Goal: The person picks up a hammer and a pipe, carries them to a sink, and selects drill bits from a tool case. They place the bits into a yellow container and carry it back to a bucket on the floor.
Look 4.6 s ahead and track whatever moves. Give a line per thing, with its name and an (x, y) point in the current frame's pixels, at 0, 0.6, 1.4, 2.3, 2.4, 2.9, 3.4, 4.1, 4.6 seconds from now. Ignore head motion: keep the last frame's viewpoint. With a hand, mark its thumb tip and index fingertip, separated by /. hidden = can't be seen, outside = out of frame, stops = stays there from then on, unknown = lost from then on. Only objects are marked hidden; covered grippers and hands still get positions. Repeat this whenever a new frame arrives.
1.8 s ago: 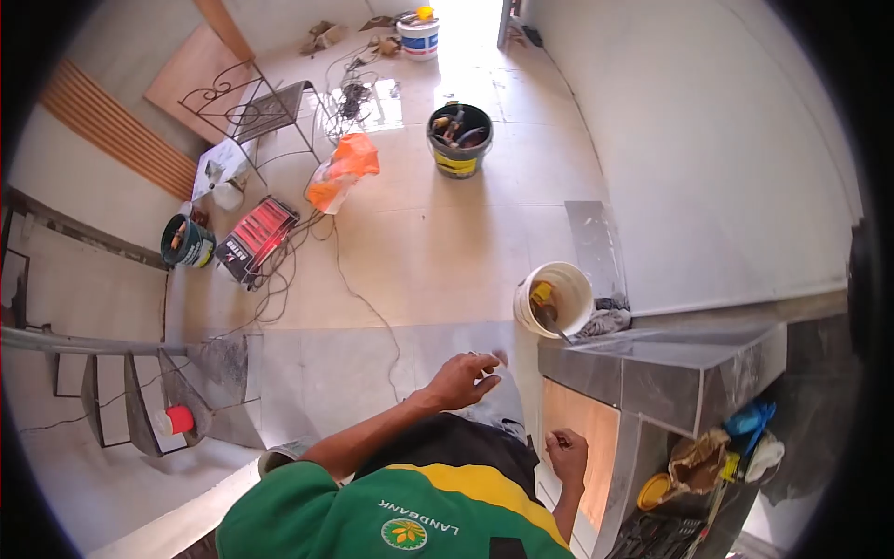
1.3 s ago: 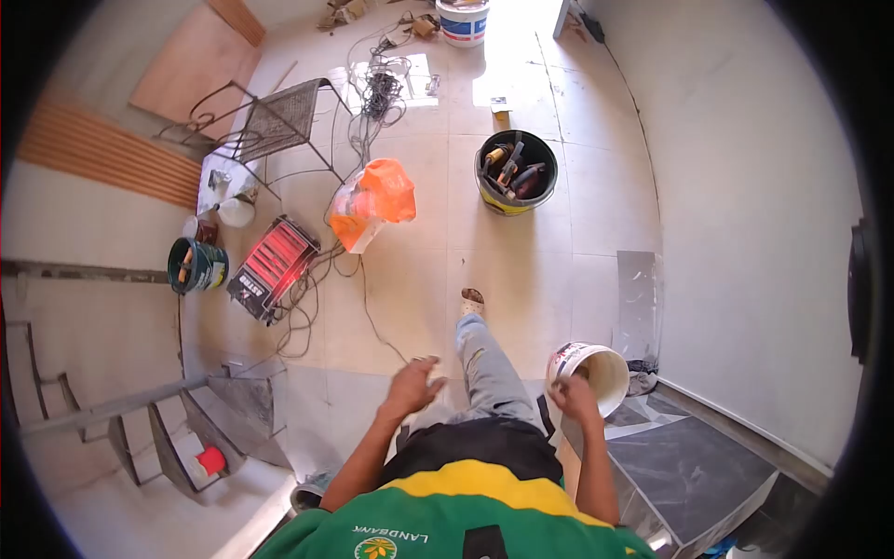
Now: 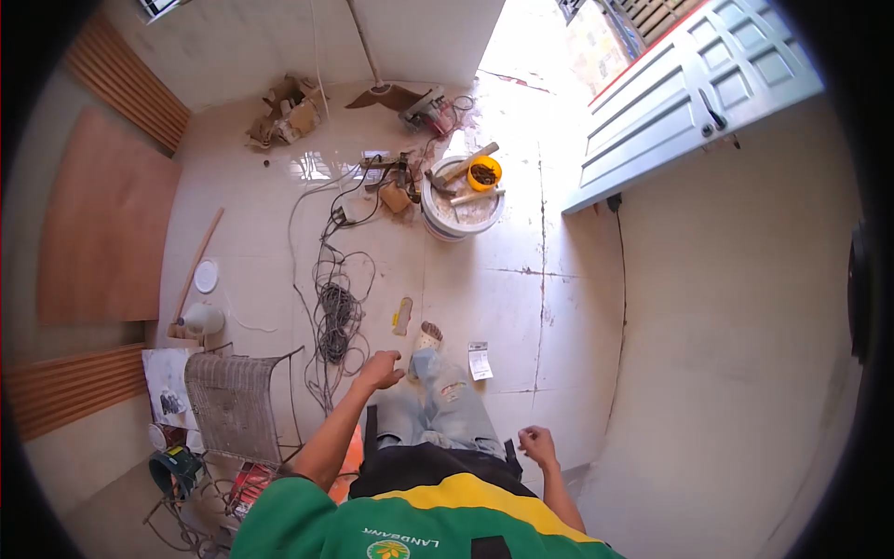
wooden-handled claw hammer: (461, 165) (461, 165) (427, 150) (391, 181) (386, 175) (377, 149) (364, 103) (568, 212) (548, 543)
short white pipe: (476, 197) (476, 197) (476, 197) (472, 237) (472, 239) (507, 189) (512, 206) (435, 452) (358, 557)
yellow container of nails and bits: (483, 173) (483, 173) (483, 173) (483, 173) (483, 173) (485, 171) (492, 185) (434, 425) (377, 542)
tool belt with brown pouch: (395, 194) (395, 194) (395, 194) (395, 194) (398, 194) (393, 173) (382, 140) (505, 251) (503, 542)
left hand: (404, 372)/(396, 358) (422, 181)/(417, 174) (430, 171)/(426, 171) (391, 198)/(386, 199) (391, 196)/(387, 197) (380, 172)/(376, 175) (361, 132)/(355, 133) (513, 232)/(533, 232) (521, 544)/(521, 535)
right hand: (520, 433)/(520, 435) (476, 202)/(480, 208) (478, 196)/(477, 205) (466, 237)/(460, 240) (465, 241)/(459, 242) (490, 180)/(494, 191) (494, 202)/(489, 206) (419, 436)/(408, 430) (361, 541)/(358, 532)

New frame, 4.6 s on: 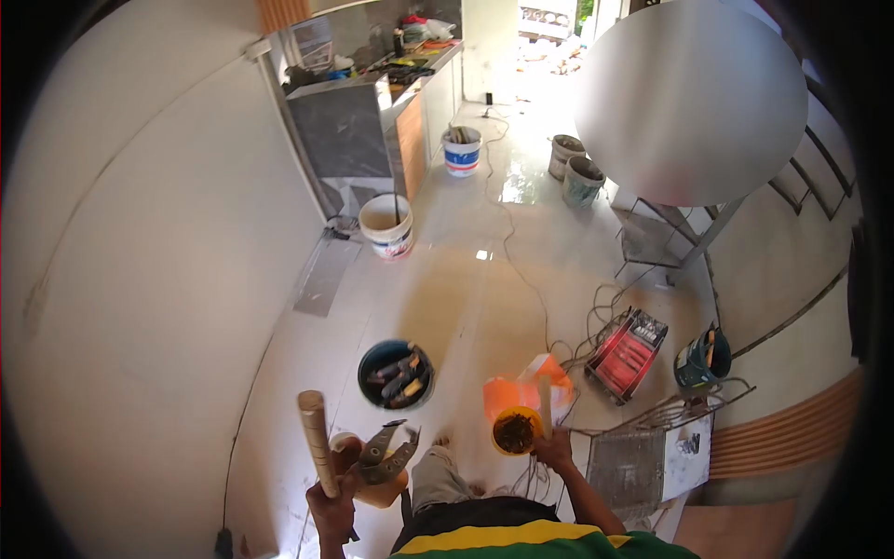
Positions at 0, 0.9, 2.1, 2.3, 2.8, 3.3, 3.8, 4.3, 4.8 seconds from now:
wooden-handled claw hammer: (321, 454) (477, 153) (491, 52) (486, 48) (471, 35) (433, 36) (418, 30) (419, 41) (437, 51)
short white pipe: (545, 408) (592, 215) (546, 74) (535, 65) (482, 32) (446, 31) (434, 36) stops
yellow container of nails and bits: (517, 430) (568, 232) (537, 86) (528, 76) (476, 40) (441, 40) (434, 45) stops
tool belt with brown pouch: (372, 470) (482, 164) (491, 52) (490, 47) (471, 34) (442, 33) (429, 29) (430, 36) (428, 45)
left hand: (350, 481)/(351, 484) (475, 165)/(472, 169) (490, 59)/(489, 59) (488, 53)/(487, 54) (471, 39)/(469, 40) (443, 36)/(438, 41) (428, 33)/(426, 35) (426, 41)/(423, 43) (434, 52)/(429, 53)
right hand: (533, 435)/(532, 444) (578, 231)/(577, 236) (543, 84)/(544, 87) (535, 74)/(534, 77) (483, 40)/(484, 43) (447, 37)/(447, 40) (437, 41)/(435, 44) (437, 41)/(437, 43) (442, 37)/(439, 36)

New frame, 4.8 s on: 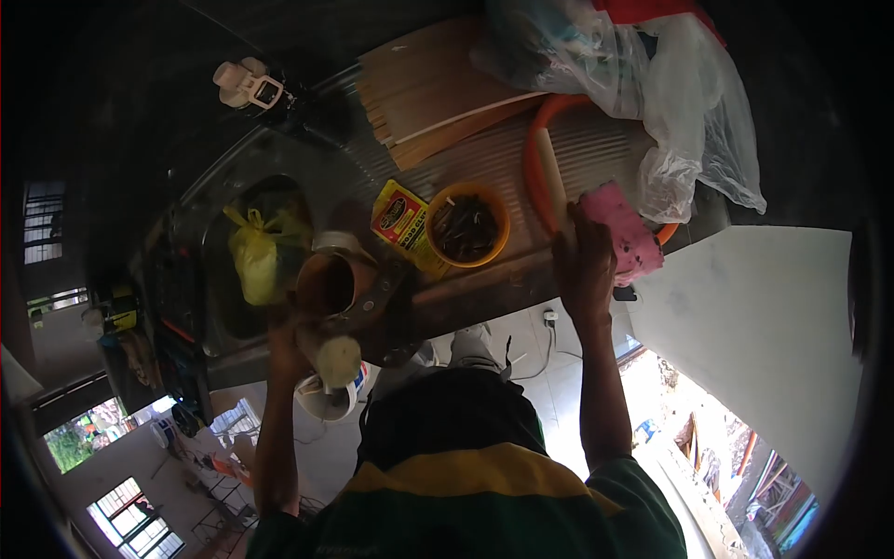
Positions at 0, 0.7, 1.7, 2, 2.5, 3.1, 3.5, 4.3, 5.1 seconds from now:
wooden-handled claw hammer: (326, 354) (334, 352) (344, 410) (349, 407) (306, 381) (362, 315) (391, 270) (416, 226) (415, 218)
short white pipe: (553, 184) (538, 144) stops
tool belt with brown pouch: (341, 285) (335, 259) stops
bunch of metal drill bits: hidden hidden hidden hidden hidden (479, 185) (500, 196) (445, 220) (486, 203)
left hand: (325, 336)/(315, 317) (339, 318)/(329, 287) (347, 388)/(337, 367) (363, 402)/(345, 376) (327, 384)/(312, 387) (359, 372)/(344, 352) (407, 315)/(390, 301) (436, 274)/(411, 255) (438, 309)/(415, 275)
right hand: (565, 237)/(576, 203) (507, 217)/(492, 199) (472, 221)/(460, 210) (464, 204)/(451, 187) (454, 243)/(450, 241) (481, 163)/(470, 157) (496, 201)/(498, 195) (461, 221)/(447, 210) (466, 235)/(463, 223)

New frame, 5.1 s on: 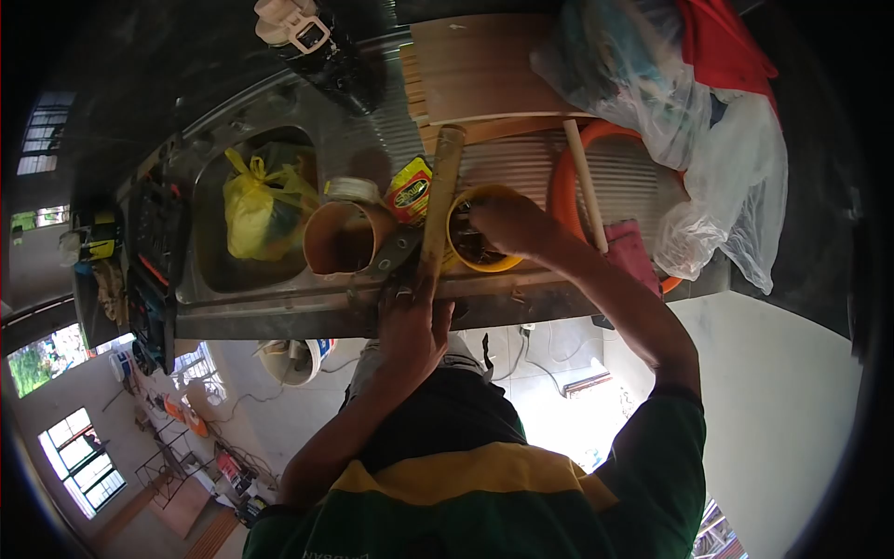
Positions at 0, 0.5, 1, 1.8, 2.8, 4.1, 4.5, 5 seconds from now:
bunch of metal drill bits: (520, 217) (560, 216) (596, 281) (584, 278) (594, 273) (593, 279) (564, 212) (608, 240)
left hand: (443, 306)/(429, 268) (480, 245)/(480, 237) (495, 224)/(493, 222) (429, 234)/(440, 218) (496, 227)/(496, 225) (503, 224)/(500, 212) (516, 213)/(512, 202) (510, 224)/(493, 209)
right hand: (485, 239)/(484, 226) (547, 200)/(545, 204) (589, 295)/(587, 300) (587, 267)/(575, 281) (586, 268)/(567, 280) (583, 271)/(566, 282) (538, 212)/(535, 216) (598, 232)/(584, 239)

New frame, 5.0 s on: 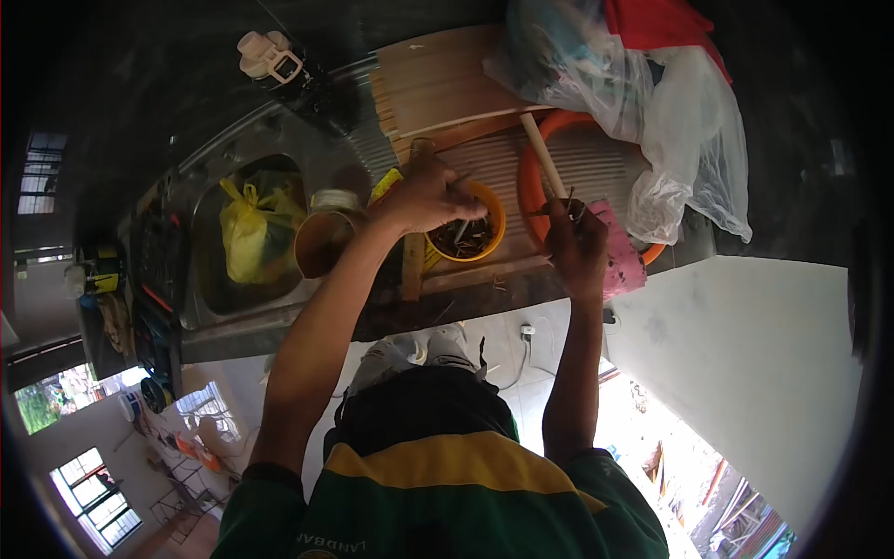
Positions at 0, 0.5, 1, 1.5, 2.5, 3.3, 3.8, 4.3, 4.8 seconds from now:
bunch of metal drill bits: (567, 210) (573, 225) (569, 232) (466, 267) (177, 322) (160, 312) (175, 326) (180, 326) (181, 322)
few dark drill bits: hidden hidden (470, 201) (306, 253) (155, 336) (174, 327) (181, 325) stops
left hand: (477, 212)/(461, 202) (471, 220)/(470, 222) (463, 238)/(466, 225) (319, 257)/(326, 252) (153, 336)/(158, 336) (173, 328)/(177, 324) (179, 325)/(181, 314) stops
right hand: (556, 203)/(546, 214) (558, 222)/(550, 231) (555, 228)/(542, 240) (472, 238)/(464, 263) (176, 324)/(181, 328) (159, 322)/(165, 315) (168, 338)/(168, 326) (175, 340)/(174, 324) (169, 340)/(177, 333)

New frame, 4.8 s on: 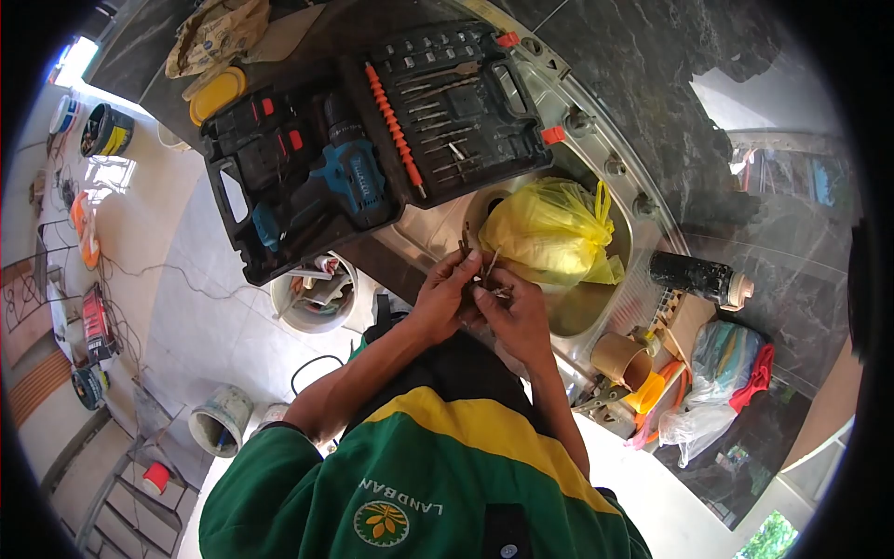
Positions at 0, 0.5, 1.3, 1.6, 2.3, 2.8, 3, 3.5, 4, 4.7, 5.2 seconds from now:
bunch of metal drill bits: (465, 252) (457, 250) (422, 261) (421, 234) (416, 220) stops
few dark drill bits: (465, 247) (457, 246) (422, 261) (421, 234) (416, 220) stops
thin silver drill bit: (490, 266) (493, 268) (464, 174) (452, 181) (452, 188) (449, 189) (451, 189) stops
left hand: (467, 254)/(487, 261) (464, 256)/(478, 266) (446, 250)/(440, 269) (453, 214)/(454, 226) (431, 198)/(440, 210) stops
right hand: (479, 289)/(478, 281) (485, 287)/(482, 285) (479, 169)/(477, 165) (463, 178)/(465, 175) (459, 179)/(470, 169) (460, 184)/(473, 170) (460, 182)/(474, 167) (475, 175)/(487, 170) (469, 181)/(486, 175) stops

